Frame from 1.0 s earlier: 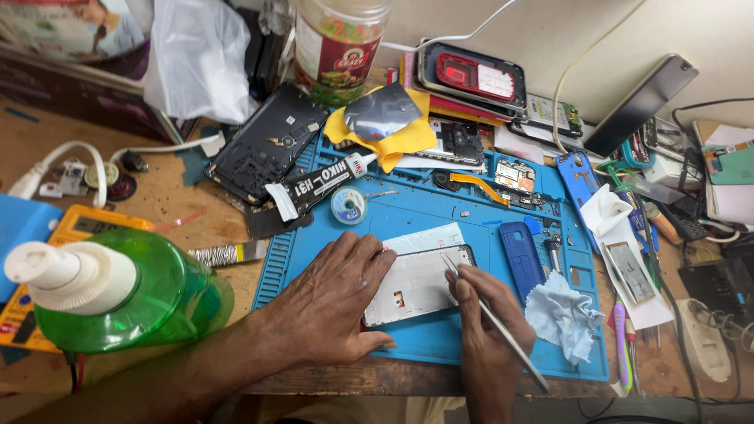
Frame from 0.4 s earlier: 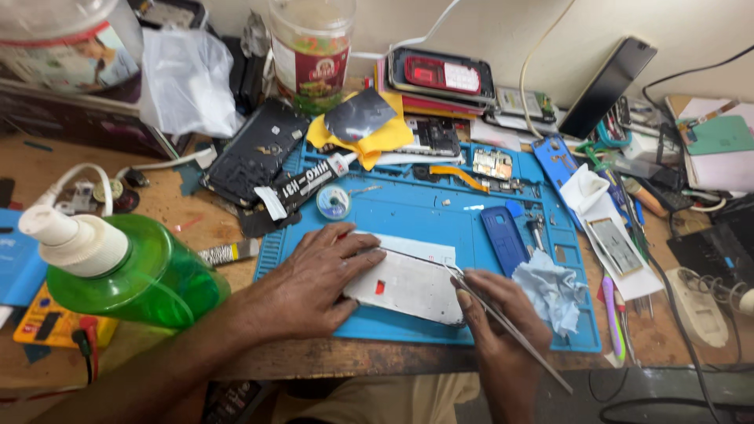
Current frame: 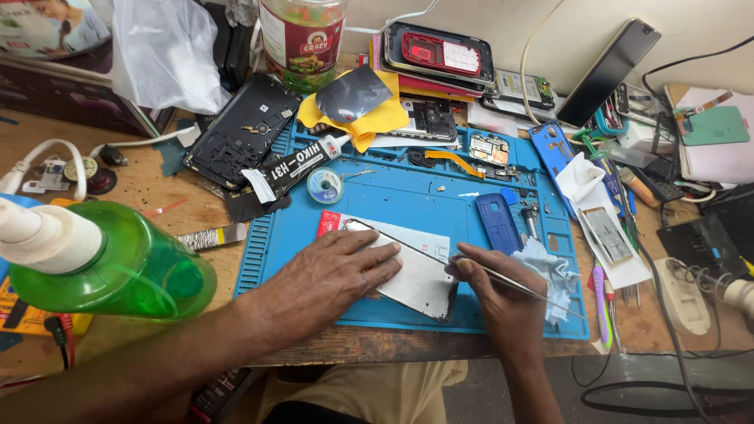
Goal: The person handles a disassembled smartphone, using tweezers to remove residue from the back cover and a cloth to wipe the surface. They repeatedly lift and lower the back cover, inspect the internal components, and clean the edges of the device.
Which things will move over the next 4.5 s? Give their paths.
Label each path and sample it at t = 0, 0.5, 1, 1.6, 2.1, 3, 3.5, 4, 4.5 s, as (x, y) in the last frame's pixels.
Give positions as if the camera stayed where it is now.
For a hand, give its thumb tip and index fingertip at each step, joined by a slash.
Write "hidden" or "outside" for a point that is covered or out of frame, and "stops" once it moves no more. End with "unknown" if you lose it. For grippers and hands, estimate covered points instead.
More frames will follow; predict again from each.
long metal tweezers: (504, 281) (491, 291) (491, 290) (489, 288) (478, 283) (464, 278) (459, 275) (447, 263) (438, 256)
right hand: (459, 265)/(460, 248) (446, 266)/(446, 254) (445, 266)/(445, 252) (443, 265)/(443, 251) (435, 262)/(434, 248) (424, 258)/(424, 243) (417, 254)/(417, 239) (410, 249)/(408, 234) (401, 246)/(399, 229)

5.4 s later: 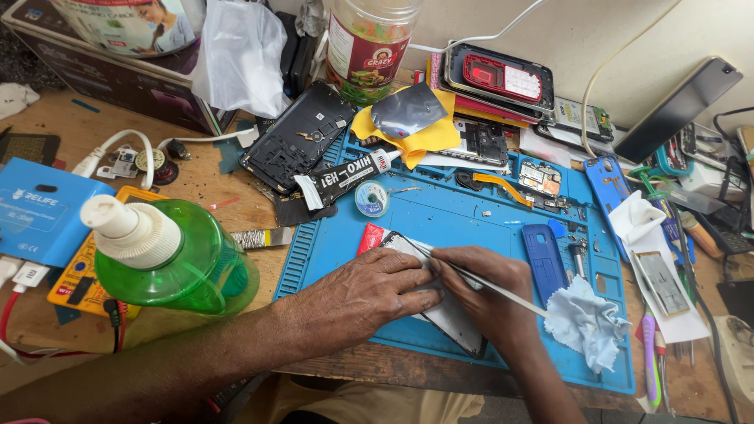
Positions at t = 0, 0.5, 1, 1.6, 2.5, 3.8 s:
long metal tweezers: (481, 280) (477, 273) (483, 271) (469, 262) (477, 275) (508, 302)
right hand: (439, 265)/(438, 249) (436, 261)/(433, 246) (439, 257)/(436, 245) (423, 250)/(421, 236) (436, 261)/(435, 248) (468, 285)/(466, 270)

